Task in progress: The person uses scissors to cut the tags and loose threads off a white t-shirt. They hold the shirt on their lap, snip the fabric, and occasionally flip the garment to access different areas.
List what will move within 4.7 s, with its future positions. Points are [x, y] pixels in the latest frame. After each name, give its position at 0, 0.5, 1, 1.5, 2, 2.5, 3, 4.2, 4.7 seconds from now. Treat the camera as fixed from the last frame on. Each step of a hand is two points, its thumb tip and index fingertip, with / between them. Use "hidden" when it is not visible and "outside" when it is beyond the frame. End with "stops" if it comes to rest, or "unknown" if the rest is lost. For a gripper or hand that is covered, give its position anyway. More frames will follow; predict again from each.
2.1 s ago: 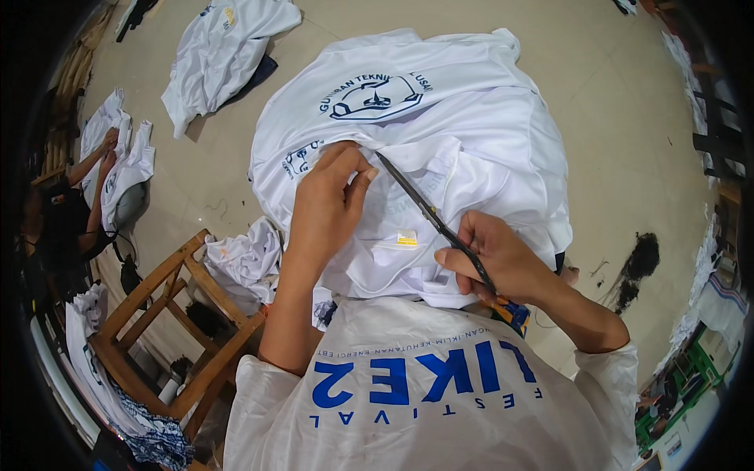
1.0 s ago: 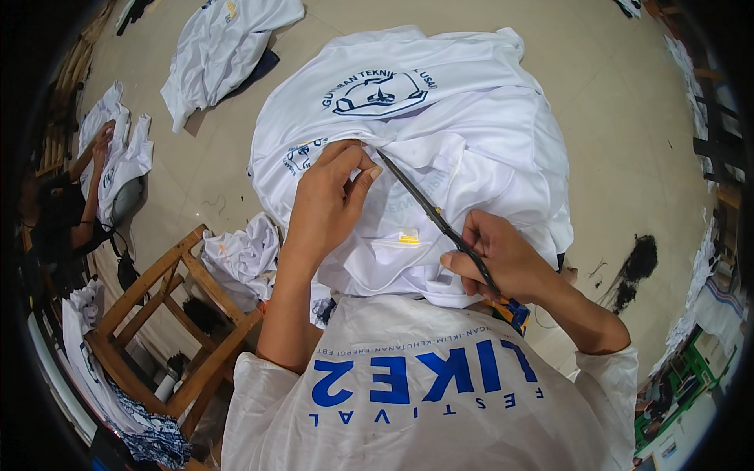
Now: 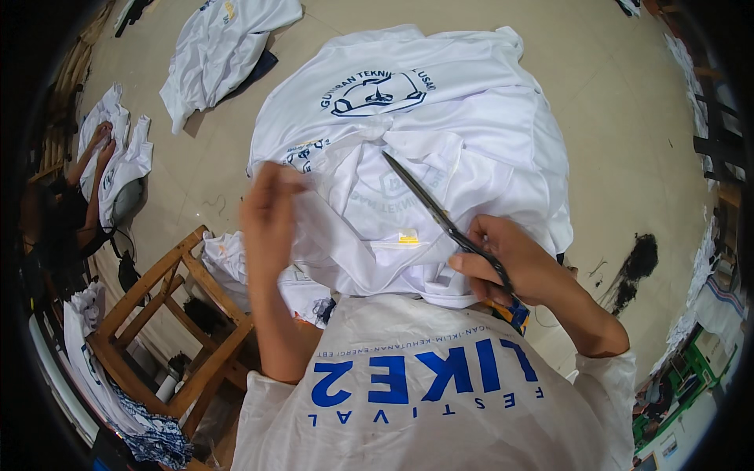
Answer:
black tailor scissors: [448, 225] [528, 149] [482, 155] [479, 211] [475, 216] [510, 219] [622, 164] [531, 161] [626, 137]
white collared shirt with yellow tag: [403, 218] [411, 217] [407, 218] [409, 219] [410, 217] [414, 215] [461, 215] [440, 201] [429, 192]
left hand: [286, 178]/[295, 181] [287, 175]/[293, 169] [402, 156]/[397, 163] [402, 160]/[395, 157] [403, 172]/[398, 170] [217, 209]/[227, 209] [460, 228]/[444, 194] [377, 267]/[338, 182] [316, 251]/[308, 214]
right hand: [454, 261]/[476, 257] [514, 192]/[532, 201] [472, 203]/[500, 203] [481, 257]/[509, 246] [482, 262]/[509, 251] [513, 265]/[535, 255] [597, 172]/[608, 183] [520, 215]/[539, 183] [594, 155]/[607, 141]

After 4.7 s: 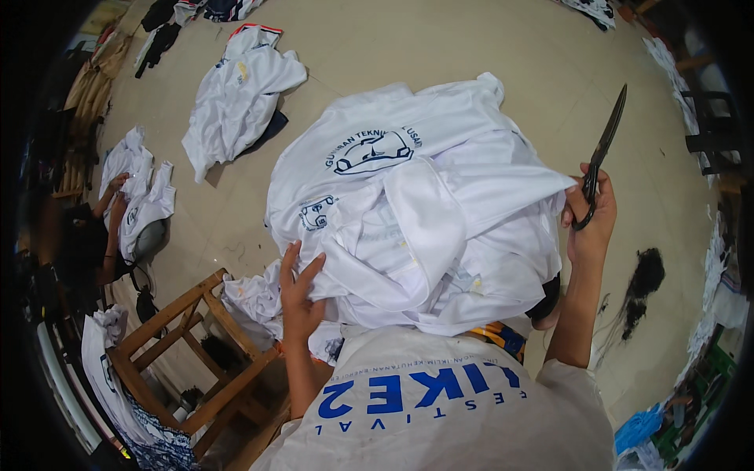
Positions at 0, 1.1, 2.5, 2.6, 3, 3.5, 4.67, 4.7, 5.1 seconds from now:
black tailor scissors: [597, 159] [539, 186] [454, 268] [453, 267] [448, 272] [445, 269] [497, 232] [496, 232] [481, 247]
white collared shirt with yellow tag: [418, 235] [426, 246] [419, 247] [419, 247] [419, 246] [418, 246] [424, 251] stops
left hand: [326, 290]/[319, 258] [368, 205]/[369, 187] [410, 205]/[404, 208] [410, 206]/[405, 208] unknown
right hand: [568, 183]/[582, 167] [517, 220]/[530, 205] [465, 286]/[455, 301] [463, 286]/[454, 300] [457, 294]/[458, 311] [451, 293]/[455, 308] [494, 267]/[487, 263] [492, 267]/[486, 263] [476, 281]/[477, 276]

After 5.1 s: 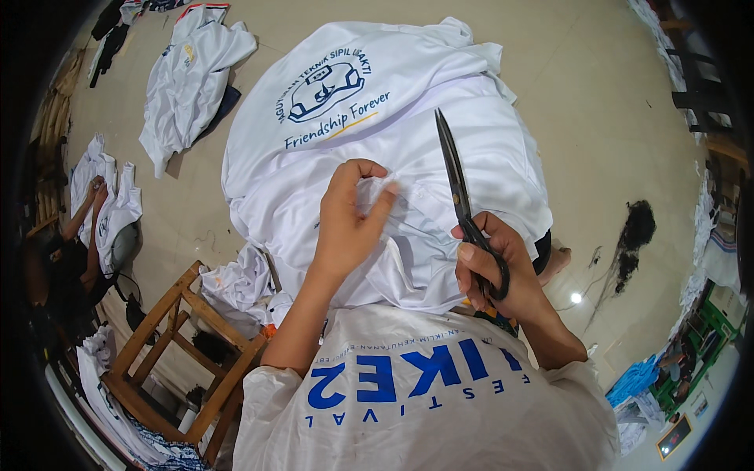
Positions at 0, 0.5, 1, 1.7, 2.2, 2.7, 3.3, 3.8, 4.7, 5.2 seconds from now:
black tailor scissors: [462, 206] [455, 215] [440, 246] [436, 243] [432, 247] [435, 249] [518, 193] [467, 262] stops
left hand: [385, 191]/[380, 173] [386, 176]/[382, 176] [380, 165]/[374, 170] [381, 167]/[376, 168] [378, 166]/[372, 169] [362, 175]/[361, 175] [191, 242]/[187, 237] [402, 200]/[406, 188] [401, 195]/[398, 190] [403, 200]/[403, 195]
right hand: [459, 246]/[460, 239] [457, 255]/[458, 251] [456, 278]/[456, 286] [463, 265]/[443, 284] [463, 269]/[441, 291] [461, 276]/[442, 293] [536, 239]/[504, 233] [489, 295]/[479, 301] [485, 291]/[474, 298] [480, 289]/[471, 299]

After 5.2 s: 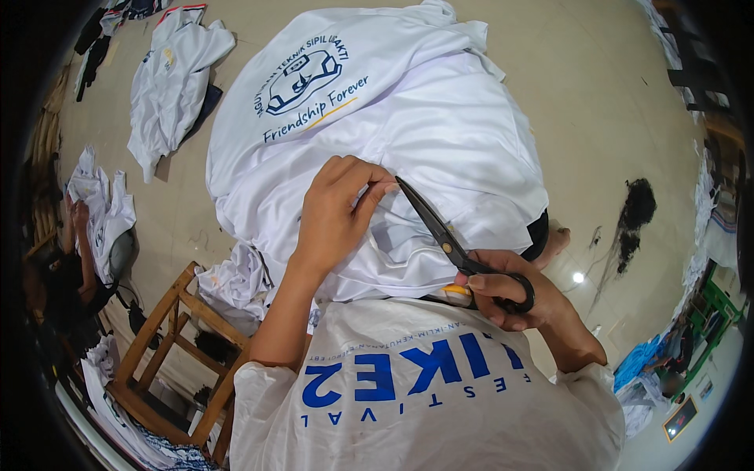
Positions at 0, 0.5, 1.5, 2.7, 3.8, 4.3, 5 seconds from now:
black tailor scissors: [451, 247] [512, 229] [489, 273] [527, 188] [508, 98] [503, 97] [496, 248]
white collared shirt with yellow tag: [392, 208] [397, 208] [403, 211] [418, 211] [423, 204] stops
left hand: [387, 186]/[387, 181] [426, 220]/[424, 203] [428, 219]/[426, 217] [433, 228]/[458, 207] [460, 183]/[465, 157] [443, 158]/[442, 149] [436, 146]/[431, 143]
right hand: [471, 277]/[464, 286] [536, 269]/[511, 269] [515, 302]/[498, 308] [491, 241]/[522, 211] [484, 141]/[501, 133] [479, 135]/[498, 126] [524, 284]/[494, 288]

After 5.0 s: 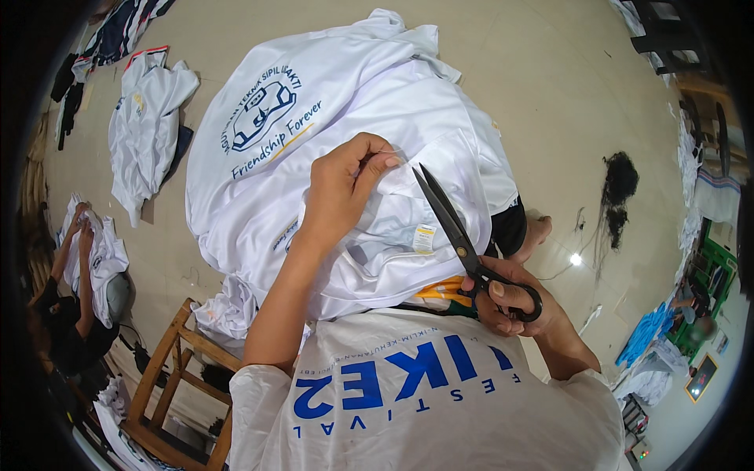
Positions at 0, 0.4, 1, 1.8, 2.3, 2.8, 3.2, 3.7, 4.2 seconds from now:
black tailor scissors: [464, 250] [459, 254] [459, 254] [458, 255] [482, 253] [490, 264] [474, 295] [468, 295] [492, 280]
left hand: [392, 159]/[388, 157] [389, 162]/[385, 161] [392, 167]/[384, 164] [392, 171]/[385, 168] [385, 167]/[379, 171] [388, 231]/[380, 230] [402, 241]/[391, 240] [405, 252]/[400, 249] [298, 250]/[305, 253]
right hand: [496, 281]/[469, 289] [487, 284]/[467, 292] [482, 288]/[465, 292] [480, 289]/[464, 291] [510, 292]/[482, 288] [531, 292]/[498, 298] [512, 318]/[494, 334] [500, 313]/[485, 331] [532, 305]/[502, 319]

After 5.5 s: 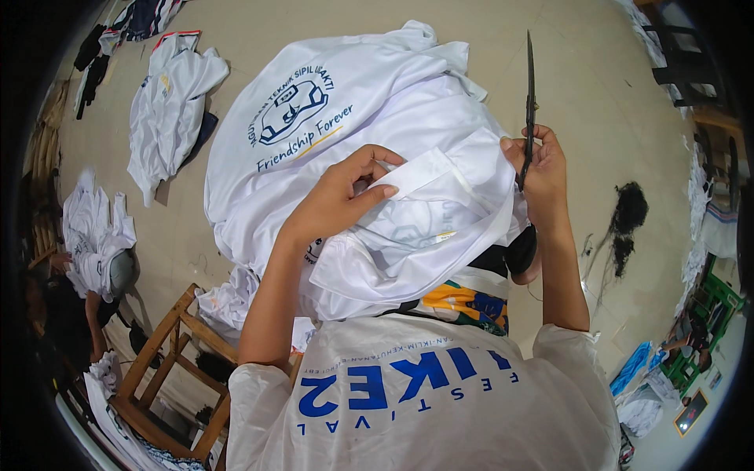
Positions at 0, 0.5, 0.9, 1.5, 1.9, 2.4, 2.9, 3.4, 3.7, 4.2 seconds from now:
black tailor scissors: [530, 115] [531, 120] [533, 118] [574, 122] [408, 225] [377, 247] [378, 242] [377, 242] [383, 241] [437, 178]
white collared shirt with yellow tag: [406, 217] [403, 218] [404, 219] [397, 220] [388, 217] [387, 216] [385, 217] stops
left hand: [389, 193]/[395, 169] [355, 150]/[360, 132] [341, 147]/[340, 133] [345, 185]/[340, 179] [317, 165]/[316, 162] [317, 156]/[317, 156] [316, 154]/[316, 157] [320, 159]/[318, 161] [278, 174]/[286, 163] [202, 240]/[193, 230]
right hand: [504, 139]/[521, 132] [503, 144]/[518, 138] [507, 142]/[520, 136] [525, 145]/[554, 140] [409, 274]/[410, 266] [386, 283]/[389, 291] [387, 275]/[391, 289] [385, 273]/[390, 289] [395, 275]/[395, 288] [434, 226]/[432, 229]

